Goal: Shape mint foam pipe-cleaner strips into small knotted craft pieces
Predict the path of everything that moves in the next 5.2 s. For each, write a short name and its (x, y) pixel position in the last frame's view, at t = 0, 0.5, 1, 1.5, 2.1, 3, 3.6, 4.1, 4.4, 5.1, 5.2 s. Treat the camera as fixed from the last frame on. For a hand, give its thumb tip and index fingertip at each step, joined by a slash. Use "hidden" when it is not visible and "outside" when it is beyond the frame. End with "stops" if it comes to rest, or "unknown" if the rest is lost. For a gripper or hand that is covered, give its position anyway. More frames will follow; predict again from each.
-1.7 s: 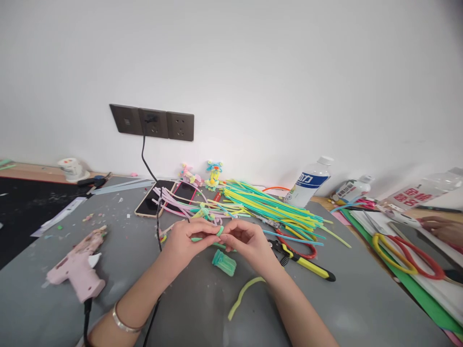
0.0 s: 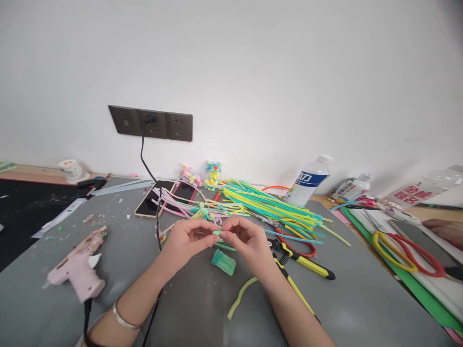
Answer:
small knotted mint pipe-cleaner piece: (217, 232) (213, 228) (205, 223) (202, 227) hidden hidden hidden hidden hidden hidden hidden
mint pipe-cleaner strip: hidden hidden hidden (222, 229) (242, 199) (251, 220) (245, 222) (247, 218) (252, 224) (251, 230) (252, 230)
left hand: (220, 237)/(220, 233) (214, 230)/(213, 230) (210, 223)/(207, 226) (214, 228)/(214, 231) (214, 233)/(215, 235) (213, 229)/(215, 227) (218, 235)/(220, 232) (216, 233)/(218, 232) (217, 233)/(218, 232) (225, 256)/(225, 256) (223, 252)/(223, 253)
right hand: (220, 230)/(223, 233) (222, 234)/(221, 236) (229, 228)/(226, 232) (227, 236)/(228, 239) (247, 211)/(247, 213) (230, 222)/(225, 223) (224, 226)/(225, 234) (223, 228)/(223, 227) (223, 232)/(224, 234) (226, 258)/(229, 259) (226, 253)/(229, 255)

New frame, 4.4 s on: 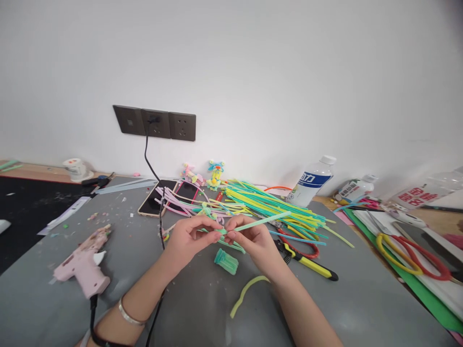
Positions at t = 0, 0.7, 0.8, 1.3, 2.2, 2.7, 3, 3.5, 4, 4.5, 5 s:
mint pipe-cleaner strip: (255, 224) (254, 230) (255, 230) (271, 230) (265, 234) (242, 238) (246, 231) (256, 234) (256, 234) (252, 223) (253, 222)
left hand: (220, 233)/(222, 231) (228, 255)/(228, 255) (227, 252)/(227, 252) (220, 242)/(219, 241) (225, 234)/(217, 241) (229, 276)/(220, 277) (228, 263)/(218, 268) (228, 249)/(218, 257) (227, 247)/(218, 258) (226, 243)/(220, 254) (225, 241)/(221, 247)
right hand: (227, 231)/(228, 233) (230, 257)/(233, 258) (230, 252)/(233, 254) (230, 229)/(232, 233) (224, 238)/(227, 242) (224, 277)/(218, 260) (224, 266)/(224, 259) (224, 254)/(228, 252) (222, 256)/(225, 247) (225, 247)/(225, 246) (225, 242)/(225, 243)

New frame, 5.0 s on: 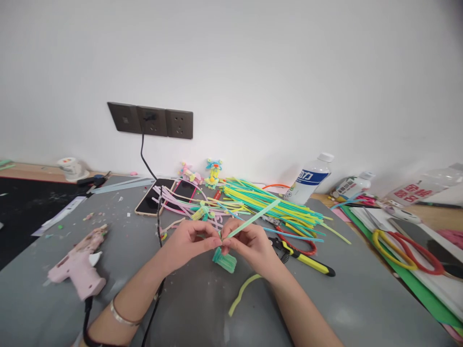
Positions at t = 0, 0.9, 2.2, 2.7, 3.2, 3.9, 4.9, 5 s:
mint pipe-cleaner strip: (251, 221) (245, 217) (253, 255) (257, 236) (238, 236) (246, 222) (248, 260) (244, 265)
left hand: (223, 240)/(219, 246) (218, 236)/(219, 242) (219, 224)/(213, 234) (222, 229)/(217, 240) (227, 266)/(222, 272) (225, 241)/(220, 245) (220, 227)/(215, 233) (219, 226)/(214, 234)
right hand: (222, 241)/(222, 241) (223, 236)/(222, 239) (223, 235)/(219, 237) (225, 235)/(222, 238) (222, 267)/(216, 255) (224, 236)/(225, 237) (224, 233)/(222, 241) (225, 233)/(220, 241)

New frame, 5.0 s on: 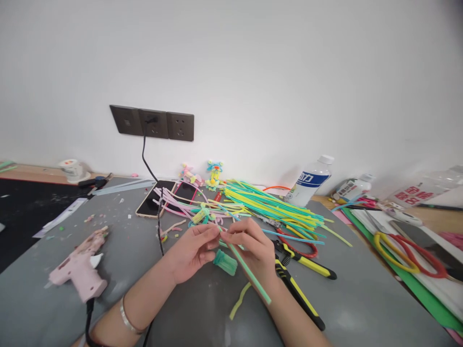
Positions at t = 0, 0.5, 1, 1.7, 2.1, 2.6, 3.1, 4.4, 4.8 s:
mint pipe-cleaner strip: (246, 268) (246, 268) (246, 261) (247, 249) (241, 242) (241, 243) (239, 229) (239, 227) (245, 239)
left hand: (221, 228)/(216, 236) (223, 233)/(218, 239) (221, 230)/(213, 238) (225, 233)/(222, 246) (226, 253)/(227, 261) (227, 255)/(224, 262) (225, 245)/(224, 254) (219, 235)/(218, 244) (222, 229)/(218, 242)
right hand: (227, 235)/(221, 243) (226, 236)/(220, 243) (224, 238)/(222, 243) (221, 243)/(226, 248) (222, 259)/(219, 250) (221, 261)/(226, 257) (226, 244)/(225, 246) (225, 233)/(224, 236) (227, 233)/(226, 238)

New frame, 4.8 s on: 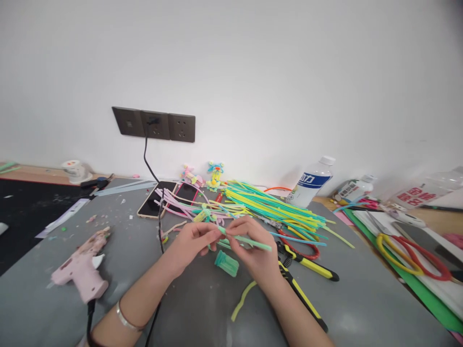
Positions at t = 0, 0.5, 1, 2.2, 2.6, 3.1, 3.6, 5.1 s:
mint pipe-cleaner strip: (246, 240) (238, 253) (235, 255) (238, 238) (241, 240) (235, 238) (235, 242) (232, 249)
left hand: (223, 230)/(219, 243) (223, 231)/(219, 240) (220, 229)/(212, 239) (224, 249)/(220, 256) (225, 245)/(219, 254) (223, 241)/(207, 249) (221, 230)/(208, 242) (224, 233)/(220, 241)
right hand: (228, 234)/(227, 239) (226, 240)/(221, 243) (224, 242)/(219, 243) (225, 250)/(225, 249) (224, 246)/(226, 247) (219, 243)/(222, 242) (221, 241)/(224, 246) (228, 234)/(222, 243)

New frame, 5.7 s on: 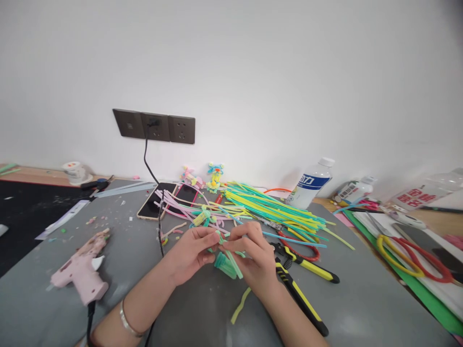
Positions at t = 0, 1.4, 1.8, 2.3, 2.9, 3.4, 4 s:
mint pipe-cleaner strip: (231, 258) (237, 258) (241, 257) (235, 263) (237, 229) (232, 232) (233, 232)
left hand: (222, 234)/(217, 243) (226, 237)/(219, 251) (231, 256)/(221, 267) (236, 275)/(225, 279) (232, 249)/(228, 234) (223, 238)/(226, 242) (224, 236)/(224, 242)
right hand: (227, 241)/(224, 250) (220, 257)/(230, 258) (224, 272)/(235, 265) (228, 281)/(227, 269) (228, 232)/(231, 232) (224, 233)/(225, 237) (227, 231)/(229, 239)

